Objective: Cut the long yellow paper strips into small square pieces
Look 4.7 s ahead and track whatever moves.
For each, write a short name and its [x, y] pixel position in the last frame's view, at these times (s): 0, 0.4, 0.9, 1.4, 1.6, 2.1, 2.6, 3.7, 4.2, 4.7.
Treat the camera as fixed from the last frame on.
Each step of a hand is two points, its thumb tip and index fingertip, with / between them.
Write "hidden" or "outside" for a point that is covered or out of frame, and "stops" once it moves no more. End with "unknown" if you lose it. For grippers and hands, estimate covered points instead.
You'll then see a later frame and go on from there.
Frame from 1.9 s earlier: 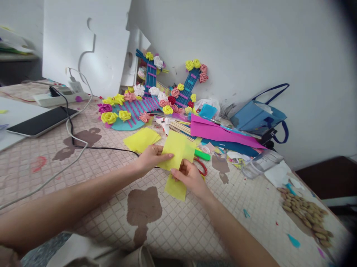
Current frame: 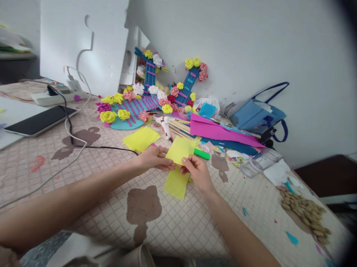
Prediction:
scissors with red and yellow handles: [194, 175] [194, 175] [194, 175] [194, 175] [194, 175] [194, 175] [190, 166] [192, 164] [183, 174] [183, 173]
yellow paper strip: [178, 151] [175, 149] [177, 158] [161, 160] [161, 166] [157, 147] [162, 162] [155, 152] [152, 149] [152, 147]
yellow paper strip: [177, 180] [177, 180] [177, 180] [177, 180] [177, 180] [174, 172] [162, 184] stops
left hand: [176, 163]/[176, 159] [176, 163]/[176, 158] [178, 165]/[178, 141] [171, 154]/[168, 157] [173, 158]/[171, 162] [164, 141]/[165, 143] [171, 156]/[169, 159] [163, 149]/[162, 151] [160, 142]/[158, 147] [159, 142]/[158, 146]
right hand: [184, 159]/[184, 165] [188, 159]/[188, 153] [189, 158]/[189, 158] [195, 157]/[196, 157] [191, 159]/[192, 156] [185, 161]/[182, 158] [188, 170]/[194, 164] [211, 167]/[181, 173] [201, 170]/[176, 189] [201, 168]/[176, 188]

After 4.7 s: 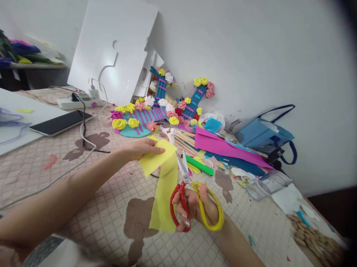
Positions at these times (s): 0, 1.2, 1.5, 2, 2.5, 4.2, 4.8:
scissors with red and yellow handles: [189, 187] [187, 189] [186, 188] [186, 190] [185, 189] hidden [207, 186]
yellow paper strip: [157, 157] [157, 164] [156, 163] [154, 163] [156, 168] [147, 148] [147, 148]
left hand: [165, 152]/[163, 157] [164, 166]/[164, 164] [163, 166]/[164, 163] [162, 167]/[161, 162] [163, 172]/[164, 168] [155, 142]/[153, 132] [168, 167]/[164, 161]
right hand: [204, 184]/[178, 203] [201, 185]/[177, 204] [198, 184]/[179, 204] stops

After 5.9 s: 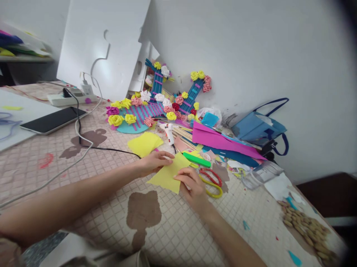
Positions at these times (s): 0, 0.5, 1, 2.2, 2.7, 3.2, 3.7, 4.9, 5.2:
yellow paper strip: [170, 174] [176, 163] [176, 161] [172, 173] [172, 175] [171, 176] [171, 176] [177, 172] [177, 171]
left hand: [176, 161]/[175, 159] [174, 155]/[177, 158] [178, 166]/[175, 166] [177, 161]/[174, 159] [177, 161]/[171, 162] [177, 161]/[170, 161] [177, 162]/[169, 162] [179, 181]/[178, 178] [178, 184]/[178, 179]
right hand: [181, 182]/[174, 179] [181, 176]/[180, 178] [181, 172]/[180, 174] [182, 160]/[181, 162] [184, 159]/[183, 163] [183, 159]/[183, 163] [182, 159]/[182, 163] [186, 158]/[186, 160] [187, 157]/[188, 160]

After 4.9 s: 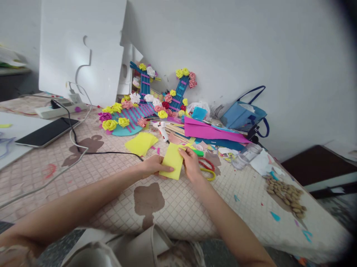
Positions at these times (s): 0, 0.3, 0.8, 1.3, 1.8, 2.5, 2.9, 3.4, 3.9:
yellow paper strip: [172, 162] [173, 161] [174, 160] [175, 159] [176, 159] [170, 150] [168, 147] stops
left hand: [175, 170]/[175, 168] [176, 172]/[175, 169] [175, 171]/[175, 168] [175, 167]/[175, 169] [175, 165]/[175, 167] [170, 153]/[166, 156] [169, 150]/[166, 152] [168, 147]/[166, 149] [172, 161]/[170, 157]
right hand: [180, 150]/[180, 152] [181, 149]/[182, 152] [182, 148]/[182, 151] [182, 148]/[183, 150] [183, 148]/[184, 150] [168, 161]/[169, 154] [168, 160]/[170, 159] [171, 157]/[172, 160] [172, 154]/[175, 159]

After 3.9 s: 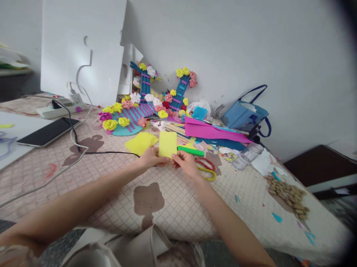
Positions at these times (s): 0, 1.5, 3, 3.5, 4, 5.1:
scissors with red and yellow handles: [204, 168] [204, 168] [205, 163] [186, 161] [184, 165] [182, 166]
yellow paper strip: [168, 145] [166, 153] [158, 156] [155, 152] [152, 148] [152, 151]
left hand: [172, 160]/[170, 157] [169, 150]/[168, 149] [165, 151]/[163, 154] [162, 149]/[162, 149] [159, 145]/[159, 146] [158, 151]/[157, 150]
right hand: [172, 154]/[174, 159] [186, 148]/[182, 150] [202, 165]/[202, 160] [200, 163]/[177, 173] [198, 159]/[175, 179] [194, 159]/[176, 182]

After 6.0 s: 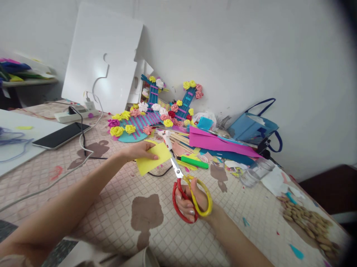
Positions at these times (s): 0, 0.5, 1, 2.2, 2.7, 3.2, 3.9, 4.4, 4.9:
scissors with red and yellow handles: [182, 179] [182, 180] [180, 179] [183, 177] [214, 167] [217, 169] stops
yellow paper strip: [153, 159] [156, 164] [155, 163] [156, 168] [150, 141] [145, 129] [168, 174] [175, 176] [180, 178]
left hand: [159, 160]/[158, 158] [162, 165]/[159, 163] [161, 165]/[158, 162] [161, 170]/[160, 167] [150, 140]/[149, 142] [145, 129]/[147, 129] [169, 161]/[175, 167] [171, 202]/[179, 185] [173, 187]/[174, 190]
right hand: [194, 176]/[180, 198] [194, 175]/[176, 197] [192, 176]/[179, 198] [193, 175]/[181, 196] [213, 169]/[219, 166] [218, 170]/[222, 166] [176, 187]/[171, 187] [182, 187]/[181, 187] [186, 192]/[182, 192]

